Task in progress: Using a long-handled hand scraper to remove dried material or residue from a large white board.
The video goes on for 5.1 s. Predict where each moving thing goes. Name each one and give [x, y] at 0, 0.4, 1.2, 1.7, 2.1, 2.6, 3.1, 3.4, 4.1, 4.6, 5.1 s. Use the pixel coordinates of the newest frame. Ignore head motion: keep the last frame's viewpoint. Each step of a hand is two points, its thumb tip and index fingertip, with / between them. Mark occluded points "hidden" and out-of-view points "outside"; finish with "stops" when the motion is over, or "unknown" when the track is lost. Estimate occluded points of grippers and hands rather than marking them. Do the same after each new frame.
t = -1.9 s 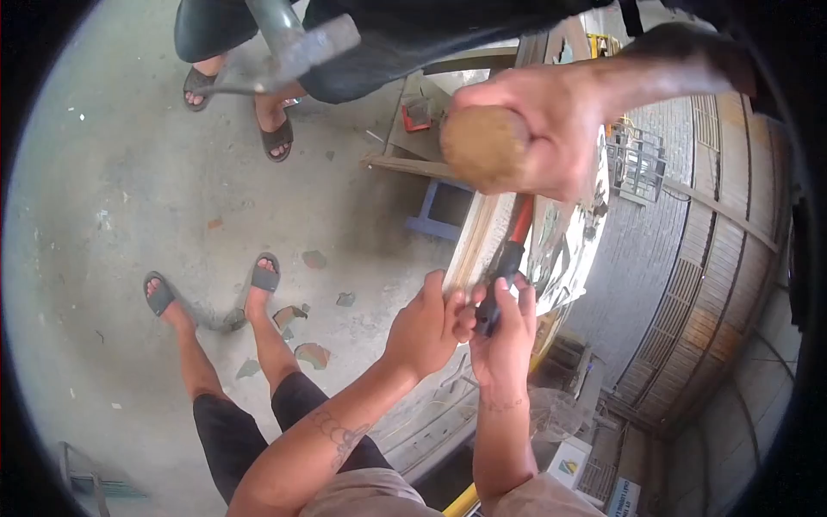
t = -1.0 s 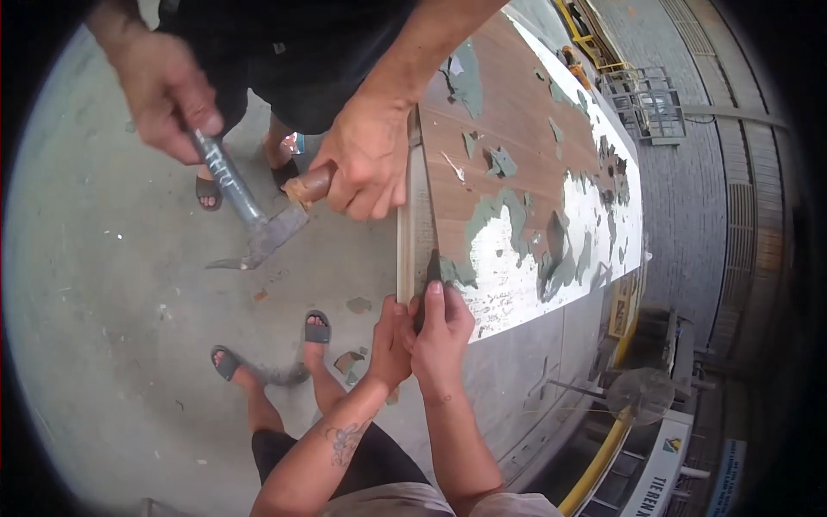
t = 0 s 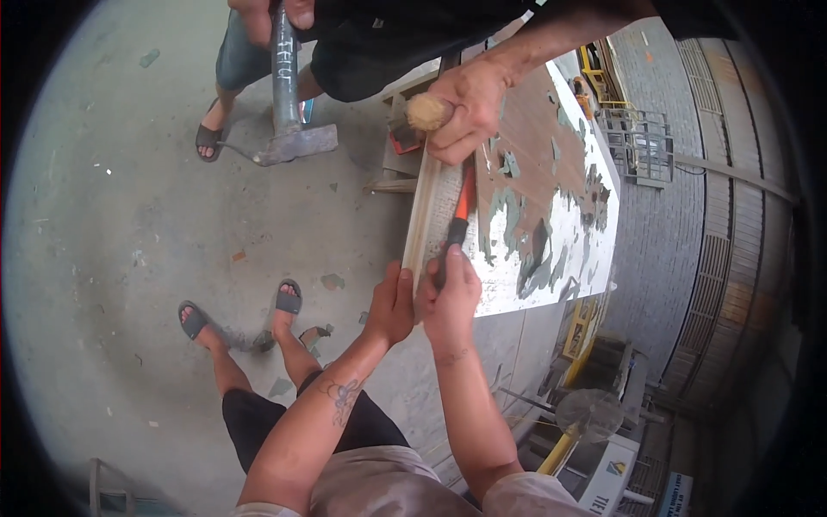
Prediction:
orange-handled scraper: [464, 204] [474, 201] [451, 249] [455, 244] [476, 196] [474, 178] [476, 174] [475, 167] [447, 212] hidden hidden
left hand: [406, 269]/[408, 279] [430, 275]/[418, 270] [427, 278]/[409, 276] [429, 278]/[407, 270] [431, 283]/[409, 271] [435, 283]/[413, 275] [443, 287]/[419, 277] [441, 283]/[415, 275] [416, 281]/[395, 273] [410, 274]/[391, 264] [417, 278]/[397, 264]
right hand: [459, 247]/[441, 248] [476, 251]/[460, 248] [458, 250]/[449, 267] [454, 257]/[446, 275] [463, 241]/[452, 262] [469, 214]/[454, 232] [475, 217]/[462, 232] [474, 213]/[457, 234] [445, 217]/[430, 242] [427, 214]/[407, 239] [428, 210]/[407, 233]

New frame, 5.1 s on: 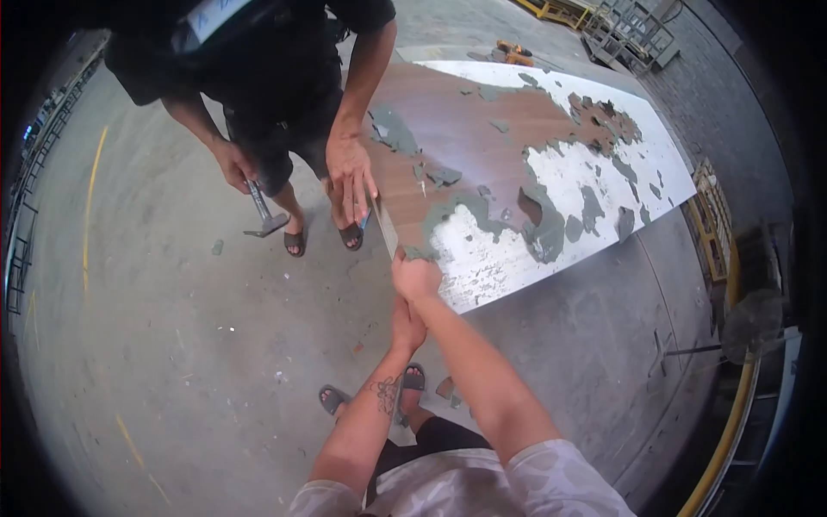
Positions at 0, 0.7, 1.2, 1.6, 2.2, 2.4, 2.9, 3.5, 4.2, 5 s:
orange-handled scraper: hidden [405, 197] [440, 242] [443, 254] [480, 285] [483, 276] [563, 314] [610, 307] [638, 282] [668, 215]
large curled grey flake: [541, 225] [541, 225] [541, 225] [541, 225] [541, 225] [541, 225] [541, 225] [565, 200] [589, 184] hidden
left hand: [421, 296]/[412, 294] [430, 298]/[419, 301] [410, 295]/[406, 297] [406, 298]/[401, 300] [370, 244]/[360, 248] [373, 240]/[369, 247] [410, 245]/[381, 224] [570, 231]/[553, 197] [587, 194]/[578, 177] [622, 212]/[611, 191]
right hand: [398, 251]/[404, 272] [409, 233]/[423, 251] [439, 284]/[448, 293] [447, 303]/[452, 307] [486, 326]/[475, 336] [486, 317]/[476, 329] [568, 352]/[576, 346] [610, 332]/[612, 334] [638, 304]/[640, 303] [669, 232]/[671, 232]

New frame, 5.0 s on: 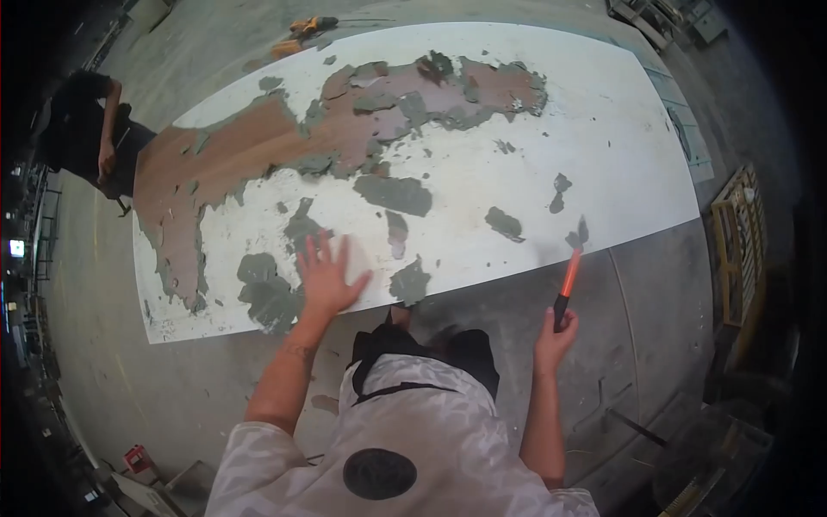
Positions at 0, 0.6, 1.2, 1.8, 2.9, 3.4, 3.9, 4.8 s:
orange-handled scraper: [570, 275] [585, 226] [584, 235] [566, 174] [622, 221] [572, 190] [564, 166] [562, 141]
rounded grey flake: [273, 300] [273, 300] [257, 282] [300, 365] hidden hidden hidden hidden
long grey flake: [393, 194] [393, 194] [393, 194] [393, 194] [421, 219] [420, 312] hidden hidden
left hand: [364, 273]/[344, 238] [341, 332]/[314, 322] [282, 281]/[256, 272] [310, 371]/[295, 383] [404, 200]/[387, 173] [411, 332]/[395, 306] [443, 159]/[424, 137] [437, 130]/[416, 114]
right hand: [553, 309]/[563, 310] [587, 265]/[595, 259] [579, 267]/[582, 272] [572, 203]/[577, 204] [620, 257]/[620, 256] [588, 227]/[590, 221] [578, 195]/[578, 206] [588, 157]/[594, 171]

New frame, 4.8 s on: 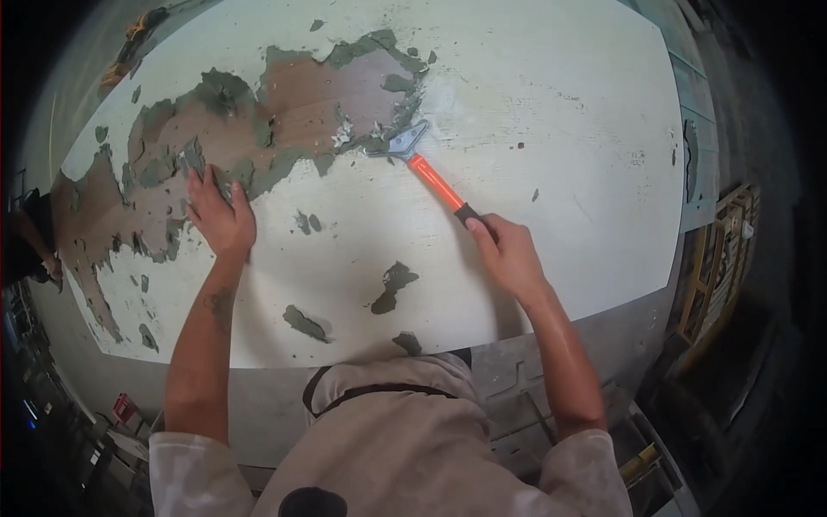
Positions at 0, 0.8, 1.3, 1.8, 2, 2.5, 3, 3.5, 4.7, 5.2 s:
orange-handled scraper: [437, 184] [427, 198] [444, 199] [436, 198] [438, 199] [435, 190] [446, 214] [446, 189] [409, 195] [421, 185]
right hand: [473, 224]/[482, 240] [452, 227]/[453, 249] [476, 243]/[479, 241] [466, 240]/[474, 238] [467, 239]/[477, 238] [471, 234]/[473, 241] [461, 273]/[466, 261] [475, 227]/[480, 229] [415, 252]/[415, 259] [433, 238]/[436, 250]

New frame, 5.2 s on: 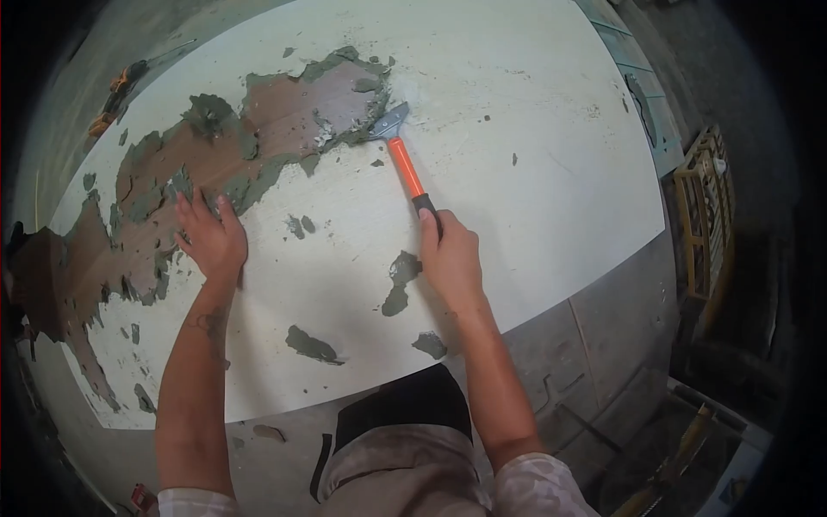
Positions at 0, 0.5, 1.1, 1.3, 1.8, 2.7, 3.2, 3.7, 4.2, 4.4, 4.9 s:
orange-handled scraper: [406, 168] [417, 157] [420, 156] [426, 150] [430, 144] [426, 138] [426, 147] [426, 149] [470, 143] [480, 152] [449, 170]
right hand: [429, 216]/[435, 233] [447, 199]/[457, 218] [453, 188]/[469, 207] [457, 188]/[472, 206] [461, 169]/[477, 186] [452, 169]/[471, 182] [457, 174]/[478, 183] [451, 175]/[467, 201] [515, 188]/[502, 196] [529, 200]/[520, 177] [499, 193]/[500, 218]

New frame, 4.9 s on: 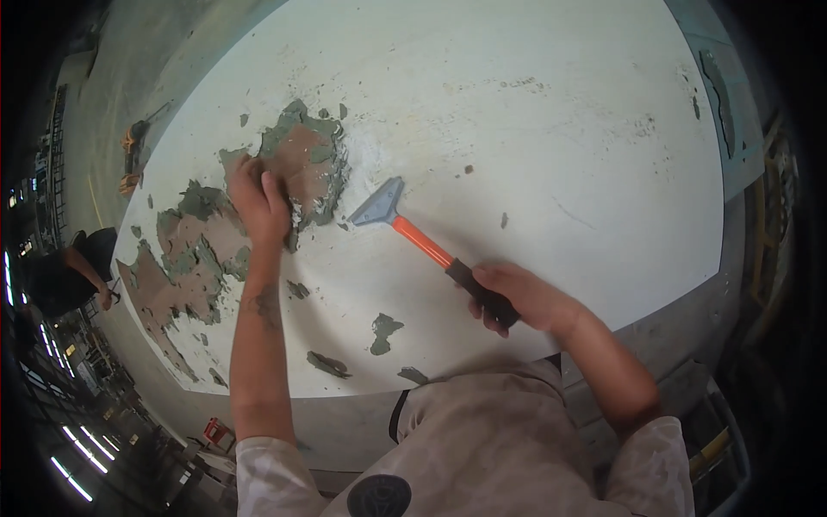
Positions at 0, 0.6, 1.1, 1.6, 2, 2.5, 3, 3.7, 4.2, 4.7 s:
orange-handled scraper: [423, 242] [405, 234] [403, 238] [410, 238] [399, 261] [403, 264] [581, 225] [566, 228] [579, 244] [583, 240]
left hand: [265, 173]/[255, 158] [266, 168]/[254, 157] [266, 168]/[253, 156] [261, 166]/[256, 152] [267, 178]/[259, 154] [278, 179]/[257, 154] [431, 235]/[384, 163] [343, 171]/[338, 138] [324, 170]/[304, 156] [340, 178]/[318, 193]
right hand: [475, 270]/[473, 296] [441, 278]/[443, 298] [421, 286]/[428, 306] [435, 273]/[449, 298] [411, 303]/[421, 311] [420, 307]/[436, 295] [552, 263]/[539, 280] [536, 271]/[530, 275] [543, 274]/[536, 280] [546, 275]/[536, 282]

